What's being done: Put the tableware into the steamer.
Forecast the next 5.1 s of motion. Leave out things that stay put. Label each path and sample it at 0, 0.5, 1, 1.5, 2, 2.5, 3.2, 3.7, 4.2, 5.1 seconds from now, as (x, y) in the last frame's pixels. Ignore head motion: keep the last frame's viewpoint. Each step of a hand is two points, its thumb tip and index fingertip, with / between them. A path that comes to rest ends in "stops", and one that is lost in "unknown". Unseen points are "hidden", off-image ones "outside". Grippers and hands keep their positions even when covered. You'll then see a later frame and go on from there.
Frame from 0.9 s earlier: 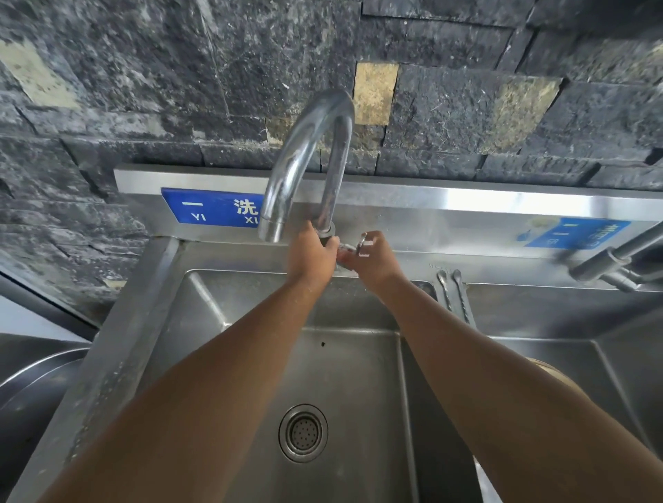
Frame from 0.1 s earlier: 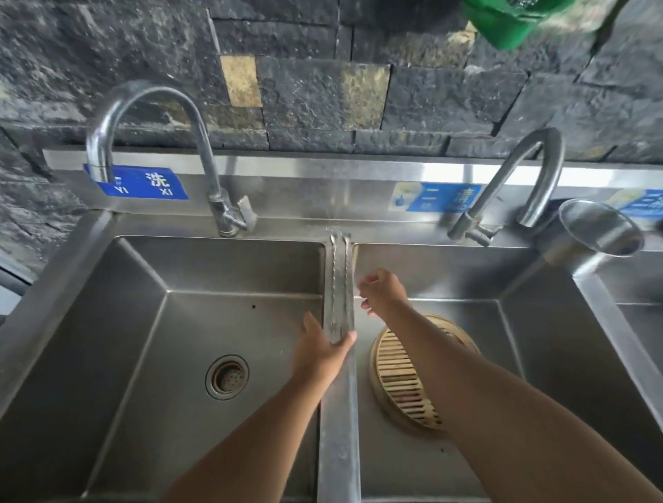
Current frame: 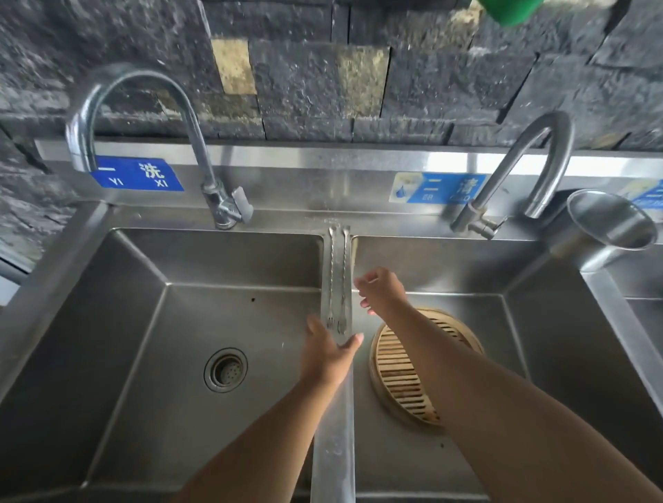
twisted metal bar spoon with fork end: (344, 278) (344, 279) (358, 282) (417, 331) (433, 361) (435, 367) (436, 369) (437, 369) (437, 368) hidden
right hand: (357, 280)/(360, 285) (341, 277)/(353, 287) (362, 282)/(363, 292) (419, 332)/(419, 339) (437, 364)/(433, 365) (439, 367)/(436, 371) (439, 366)/(436, 374) (441, 367)/(439, 375) (438, 369)/(444, 375) (320, 272)/(335, 269)

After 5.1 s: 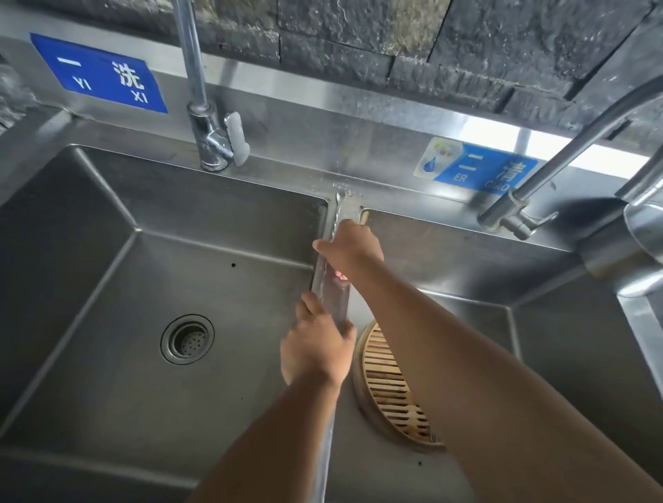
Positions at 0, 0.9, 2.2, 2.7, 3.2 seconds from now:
twisted metal bar spoon with fork end: (330, 241) (387, 238) (403, 371) stops
right hand: (319, 242)/(337, 241) (395, 234)/(396, 239) (411, 369)/(408, 367) (405, 369)/(404, 371) (401, 368)/(402, 370)

